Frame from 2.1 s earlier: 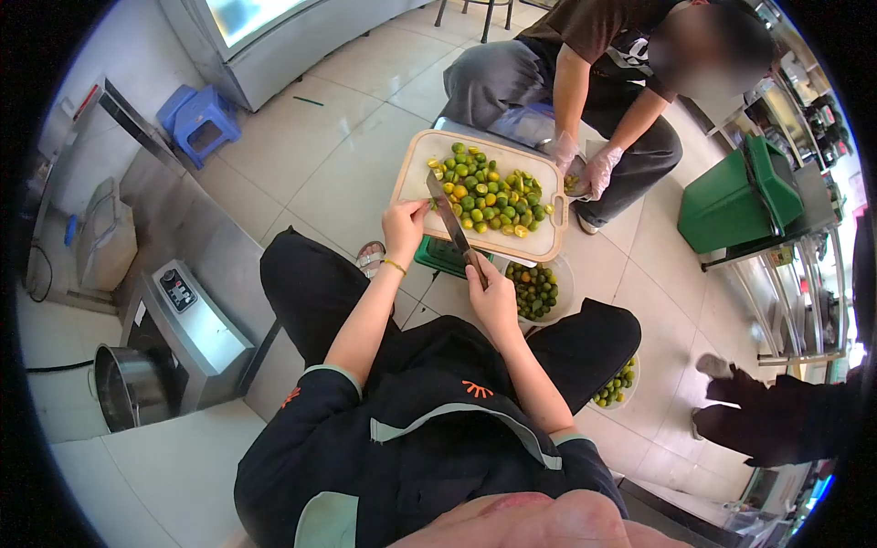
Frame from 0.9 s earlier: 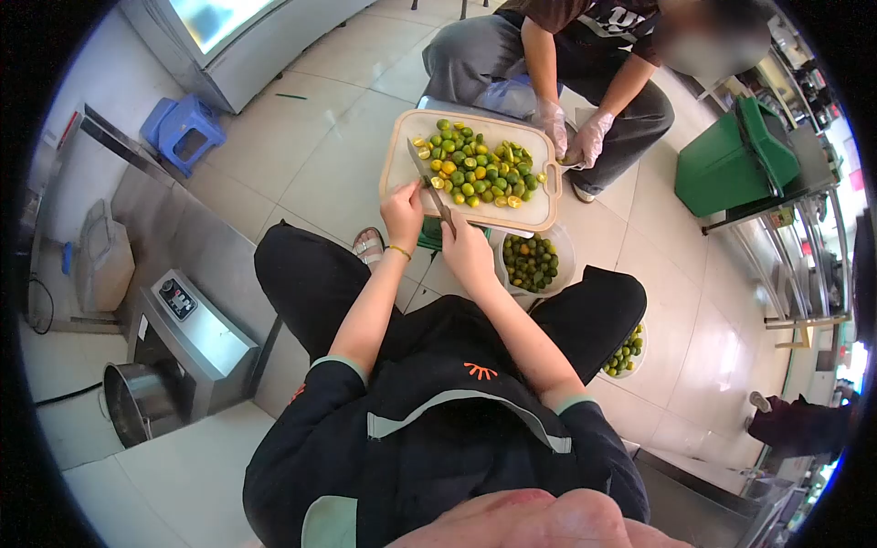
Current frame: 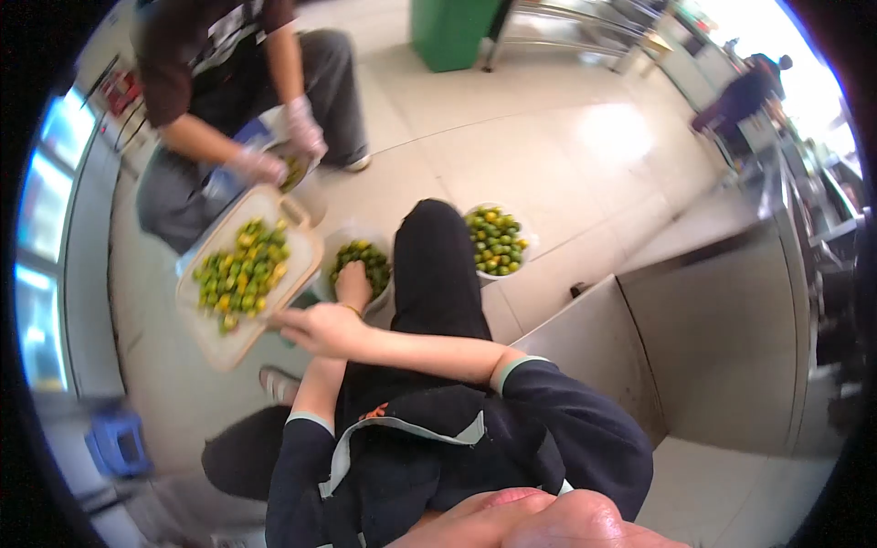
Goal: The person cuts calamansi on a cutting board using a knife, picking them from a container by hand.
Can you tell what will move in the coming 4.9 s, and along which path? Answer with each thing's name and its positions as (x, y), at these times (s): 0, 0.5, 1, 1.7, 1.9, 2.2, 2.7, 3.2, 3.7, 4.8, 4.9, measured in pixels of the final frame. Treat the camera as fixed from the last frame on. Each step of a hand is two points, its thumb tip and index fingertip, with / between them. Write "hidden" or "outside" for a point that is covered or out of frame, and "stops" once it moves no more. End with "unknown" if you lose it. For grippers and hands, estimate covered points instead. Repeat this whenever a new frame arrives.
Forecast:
kitchen knife with brown handle: (267, 321) (273, 323) (250, 330) (237, 348) (237, 348) (238, 345) (243, 346) (239, 347) (236, 348) (230, 341) (228, 341)
small green calamansi: hidden (349, 290) (233, 362) (219, 348) (219, 346) (223, 338) (222, 344) (225, 339) (222, 342) (220, 333) (221, 330)
left hand: (363, 279)/(362, 271) (356, 294)/(349, 282) (241, 359)/(231, 351) (224, 354)/(220, 352) (224, 354)/(221, 351) (223, 344)/(219, 341) (224, 349)/(218, 346) (227, 347)/(226, 347) (223, 349)/(223, 348) stops
right hand: (288, 336)/(278, 317) (313, 336)/(306, 321) (284, 338)/(279, 327) (275, 358)/(269, 343) (275, 357)/(271, 342) (276, 356)/(273, 340) (279, 357)/(278, 340) (276, 358)/(274, 343) (274, 359)/(273, 345) (263, 353)/(259, 338) (265, 355)/(259, 337)

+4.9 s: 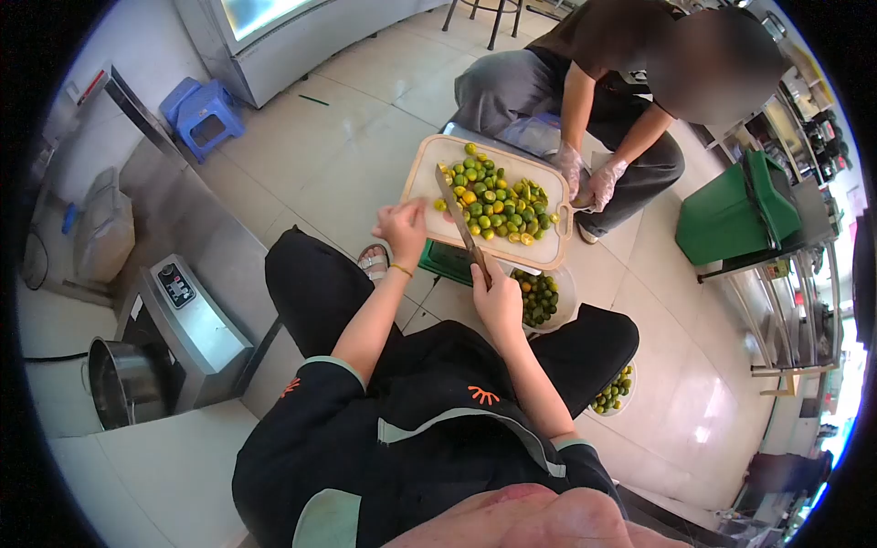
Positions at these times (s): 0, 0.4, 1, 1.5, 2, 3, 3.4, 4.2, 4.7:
kitchen knife with brown handle: (462, 225) (455, 232) (474, 252) (500, 240) (483, 235) (457, 236) (454, 236) (456, 250) (465, 258)
left hand: (420, 208)/(418, 205) (486, 299)/(487, 295) (499, 324)/(497, 320) (519, 313)/(516, 307) (428, 219)/(431, 204) (428, 223)/(433, 216) (430, 223)/(434, 216) (430, 215)/(430, 211) (431, 209)/(430, 207)
right hand: (474, 269)/(482, 255) (475, 272)/(481, 256) (496, 301)/(500, 282) (525, 302)/(527, 284) (496, 281)/(499, 269) (467, 280)/(470, 270) (463, 274)/(464, 267) (468, 295)/(472, 287) (480, 301)/(485, 287)

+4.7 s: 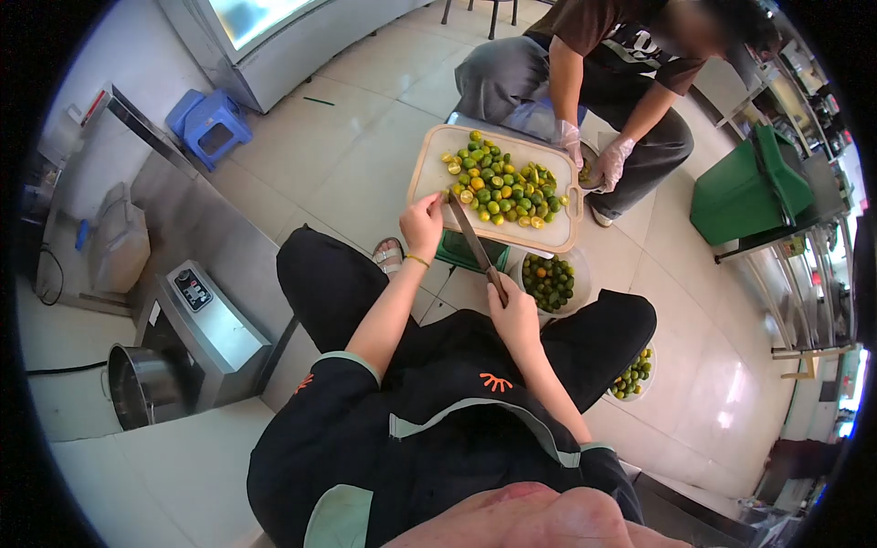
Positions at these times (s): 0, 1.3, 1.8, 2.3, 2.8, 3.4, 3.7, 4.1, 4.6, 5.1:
kitchen knife with brown handle: (474, 244) (482, 243) (480, 232) (511, 215) (471, 228) (468, 226) (469, 224) (463, 217) (458, 220) (464, 241)
small green calamansi: hidden hidden hidden (487, 255) (441, 205) (444, 204) (444, 202) (441, 199) stops
left hand: (439, 198)/(438, 196) (534, 304)/(531, 304) (537, 303)/(533, 299) (487, 259)/(485, 251) (434, 209)/(434, 199) (436, 205)/(439, 198) (437, 204)/(437, 198) (433, 205)/(438, 198) (433, 205)/(436, 197) (429, 201)/(430, 193)
right hand: (491, 286)/(496, 272) (505, 285)/(507, 267) (500, 270)/(501, 252) (529, 262)/(534, 248) (486, 271)/(489, 257) (482, 268)/(488, 256) (481, 268)/(485, 257) (474, 258)/(479, 249) (466, 253)/(471, 253) (477, 285)/(486, 270)

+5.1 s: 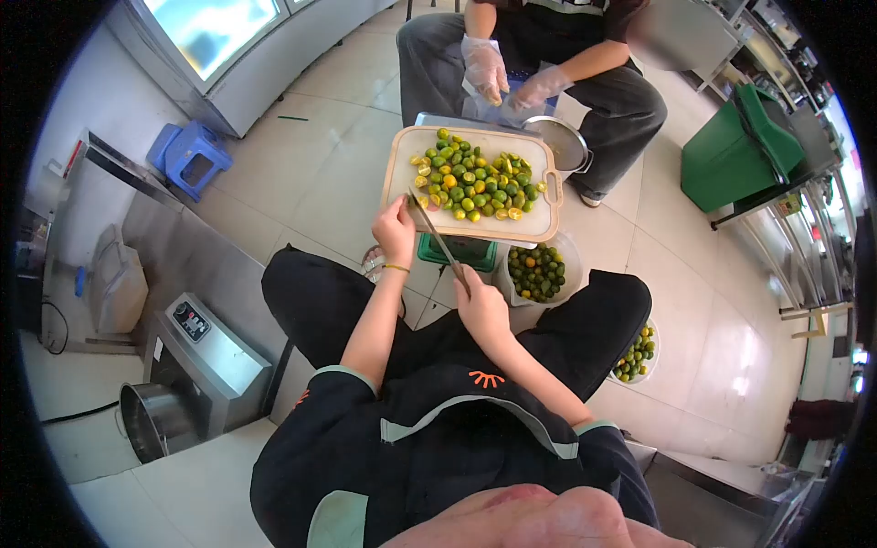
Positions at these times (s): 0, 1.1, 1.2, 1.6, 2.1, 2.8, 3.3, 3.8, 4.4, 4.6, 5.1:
kitchen knife with brown handle: (440, 242) (426, 265) (421, 256) (370, 272) (375, 268) (427, 234) (447, 211) (435, 219) (438, 222) stops
small green calamansi: hidden hidden hidden hidden hidden (435, 288) (402, 203) (407, 202) (412, 201) stops
left hand: (402, 206)/(403, 198) (527, 292)/(523, 289) (525, 293)/(527, 281) (529, 283)/(530, 278) (526, 285)/(523, 286) (438, 297)/(436, 282) (403, 211)/(401, 197) (402, 208)/(401, 201) stops
right hand: (458, 285)/(465, 269) (458, 298)/(451, 272) (454, 293)/(447, 270) (420, 296)/(405, 278) (428, 294)/(409, 276) (455, 268)/(456, 244) (468, 246)/(473, 226) (456, 260)/(460, 244) (459, 263)/(462, 247) stops

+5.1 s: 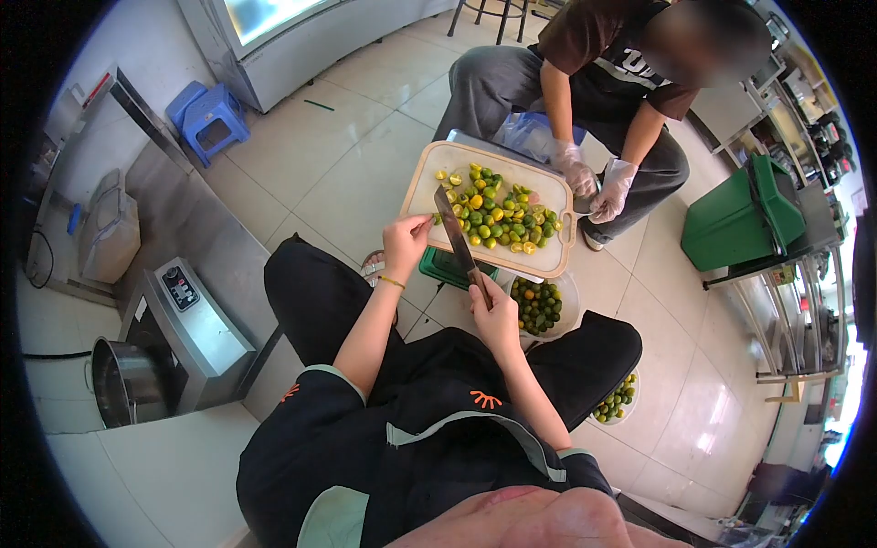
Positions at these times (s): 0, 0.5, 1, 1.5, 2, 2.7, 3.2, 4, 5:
kitchen knife with brown handle: (460, 245) (456, 245) (454, 236) (455, 238) (453, 230) (456, 252) (496, 238) (477, 254) (471, 249)
left hand: (430, 222)/(428, 217) (427, 220)/(430, 216) (426, 223)/(430, 218) (430, 224)/(434, 219) (431, 225)/(435, 218) (428, 220)/(431, 211) (404, 205)/(403, 199) (392, 221)/(387, 214) (529, 313)/(528, 311)
right hand: (473, 290)/(477, 274) (469, 288)/(473, 274) (468, 281)/(472, 267) (464, 279)/(470, 268) (463, 265)/(467, 259) (465, 294)/(472, 280) (502, 285)/(511, 271) (489, 298)/(498, 278) (485, 272)/(493, 252)

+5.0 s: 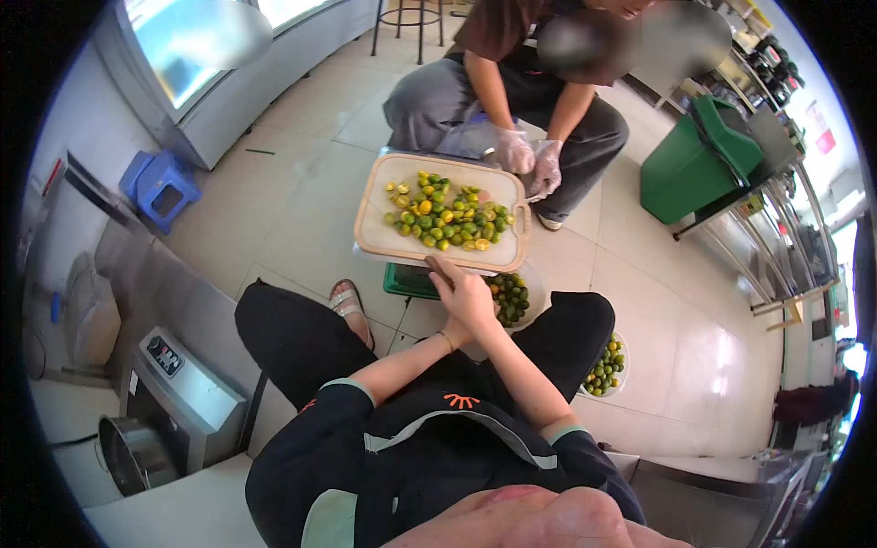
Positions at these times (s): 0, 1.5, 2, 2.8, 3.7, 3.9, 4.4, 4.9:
kitchen knife with brown handle: (415, 259) (454, 259) (449, 271) (414, 244) (404, 245) (405, 247) (397, 236) (395, 241)
small green calamansi: hidden hidden hidden (370, 227) (385, 226) stops
left hand: (493, 306)/(492, 305) (493, 324)/(495, 316) (470, 319)/(476, 306) (367, 234)/(365, 226) (378, 231)/(382, 227) stops
right hand: (433, 278)/(438, 257) (467, 303)/(474, 278) (464, 301)/(466, 282) (434, 283)/(438, 275) (425, 283)/(427, 276) (423, 286)/(427, 282) (416, 273)/(420, 267) (408, 274)/(415, 268)

